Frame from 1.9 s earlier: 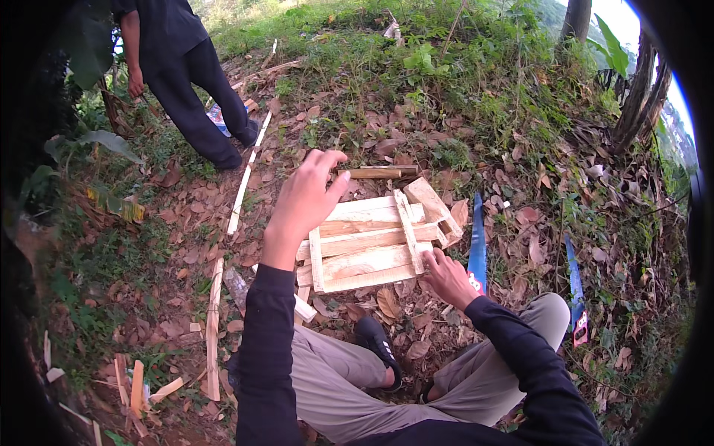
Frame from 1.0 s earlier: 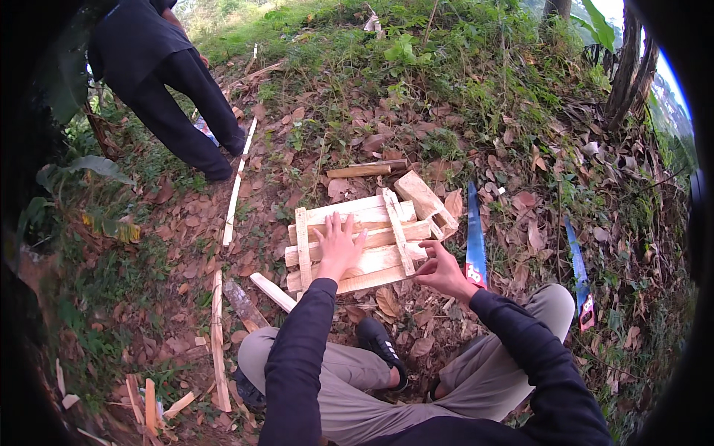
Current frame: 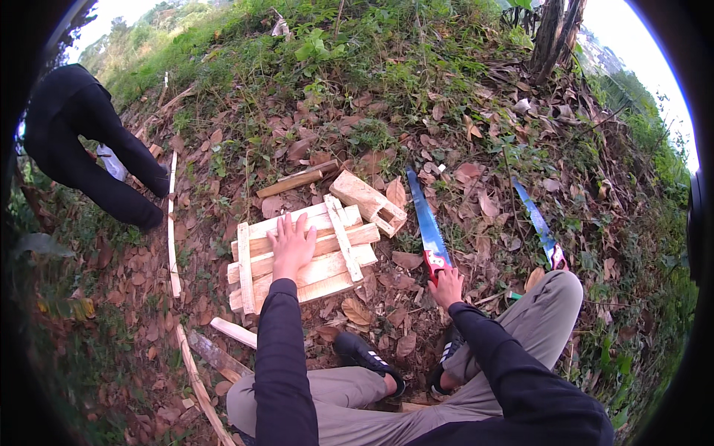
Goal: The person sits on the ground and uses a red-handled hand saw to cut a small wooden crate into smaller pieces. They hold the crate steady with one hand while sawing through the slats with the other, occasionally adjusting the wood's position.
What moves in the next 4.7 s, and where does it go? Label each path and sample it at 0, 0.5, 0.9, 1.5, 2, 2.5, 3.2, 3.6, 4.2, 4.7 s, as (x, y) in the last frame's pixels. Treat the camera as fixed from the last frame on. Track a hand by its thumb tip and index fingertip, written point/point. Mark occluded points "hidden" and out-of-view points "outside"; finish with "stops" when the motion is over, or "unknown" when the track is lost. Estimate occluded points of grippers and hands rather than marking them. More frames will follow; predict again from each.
red-handled hand saw: (431, 232) (445, 221) (445, 234) (386, 263) (380, 269) (345, 225) (385, 268) (380, 267) (381, 267) (386, 277)
right hand: (430, 283)/(439, 276) (465, 237)/(463, 246) (479, 269)/(483, 285) (408, 300)/(408, 312) (410, 296)/(417, 313) (416, 294)/(410, 282) (413, 302)/(411, 311) (388, 313)/(393, 320) (380, 316)/(386, 328) (392, 335)/(402, 350)

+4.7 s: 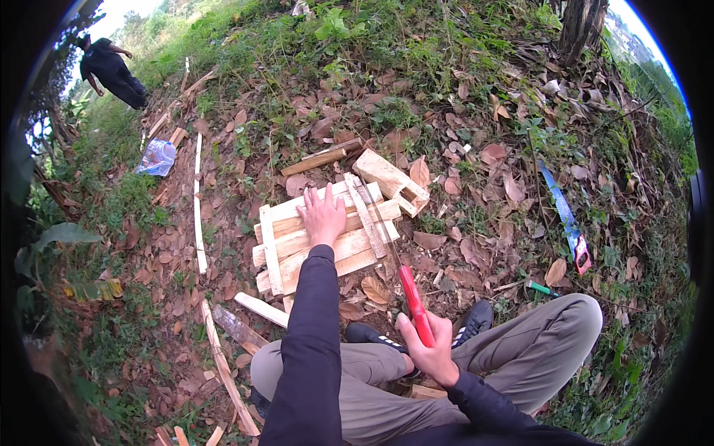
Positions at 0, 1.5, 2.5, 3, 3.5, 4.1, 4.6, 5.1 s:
red-handled hand saw: (396, 261) (390, 227) (395, 242) (383, 234) (398, 260) (380, 231) (381, 230) (375, 208)
left hand: (341, 201)/(329, 185) (346, 192)/(332, 179) (338, 187)/(332, 186) (332, 189)/(314, 188) (336, 185)/(319, 186) (336, 187)/(319, 189) (338, 186)/(321, 194) (319, 180)/(303, 195)
right hand: (401, 318)/(410, 333) (402, 267)/(408, 277) (415, 295)/(425, 308) (399, 279)/(410, 291) (409, 317)/(418, 327) (388, 277)/(400, 290) (392, 266)/(405, 277) (382, 256)/(400, 269)

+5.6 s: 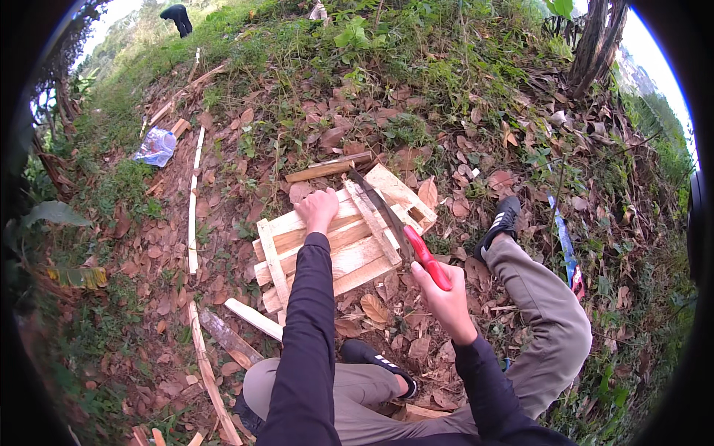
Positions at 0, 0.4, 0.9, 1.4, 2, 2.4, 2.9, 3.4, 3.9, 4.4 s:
red-handled hand saw: (399, 227) (389, 218) (399, 238) (409, 260) (399, 237) (414, 265) (402, 252) (415, 278) (414, 274) (412, 266)
right hand: (415, 273)/(426, 295) (406, 258)/(417, 273) (415, 291)/(429, 304) (425, 315)/(434, 332) (416, 290)/(417, 298) (431, 319)/(443, 336) (421, 309)/(430, 323) (433, 342)/(443, 355) (428, 333)/(439, 336) (429, 322)/(435, 335)

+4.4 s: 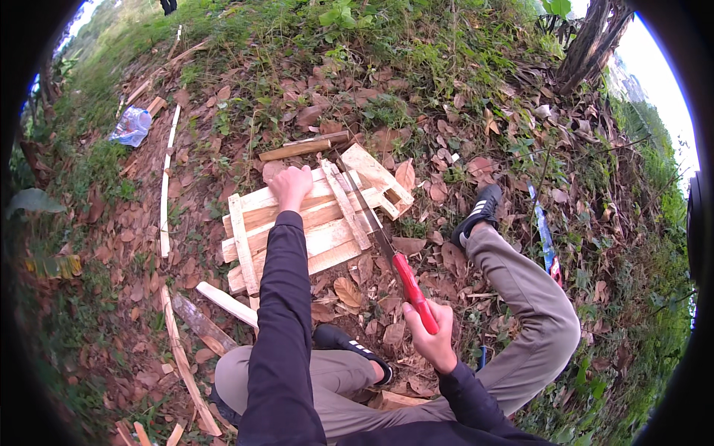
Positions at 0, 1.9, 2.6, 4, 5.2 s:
red-handled hand saw: (388, 248) (379, 234) (379, 244) (395, 268) (391, 245)
right hand: (406, 307)/(412, 321) (402, 295)/(404, 305) (401, 309)/(407, 320) (416, 327)/(417, 336) (411, 295)/(412, 305)

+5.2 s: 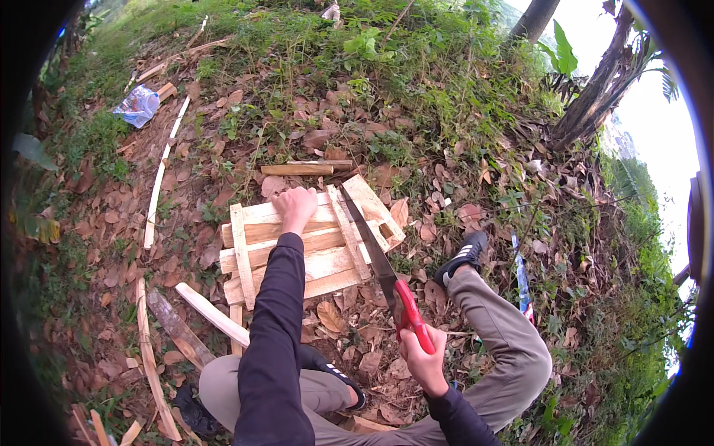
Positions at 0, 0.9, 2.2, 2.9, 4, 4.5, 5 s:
red-handled hand saw: (386, 277) (377, 254) (374, 234) (389, 269) (381, 302) (377, 281) (372, 291)
small slatted wooden crate panel: (297, 245) (298, 249) (291, 241) (292, 241) (283, 236) stops
left hand: (309, 189)/(300, 200) (312, 193)/(302, 201) (308, 190)/(296, 199) (307, 186)/(295, 194) (302, 189)/(287, 196) stops
right hand: (399, 325)/(399, 334) (389, 302)/(392, 314) (389, 286)/(395, 301) (403, 325)/(408, 339) (393, 357)/(398, 367) (390, 342)/(393, 349) (382, 353)/(382, 356)

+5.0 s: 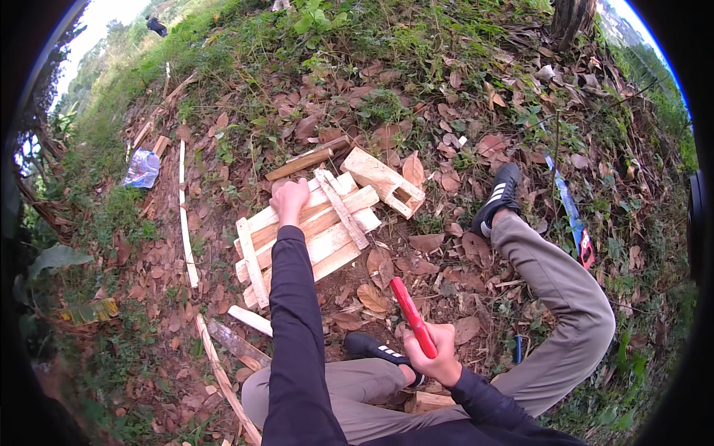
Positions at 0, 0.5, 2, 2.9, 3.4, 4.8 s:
red-handled hand saw: (387, 271) (392, 256) (395, 263) (388, 260) (379, 234) (384, 242)
left hand: (301, 177)/(292, 189) (301, 177)/(291, 189) (319, 186)/(312, 171) (318, 193)/(309, 178) (326, 192)/(317, 177) (328, 194)/(317, 180)
right hand: (410, 336)/(411, 339) (416, 323)/(425, 333) (419, 322)/(425, 333) (409, 317)/(425, 327) (406, 288)/(418, 299) (413, 304)/(424, 315)

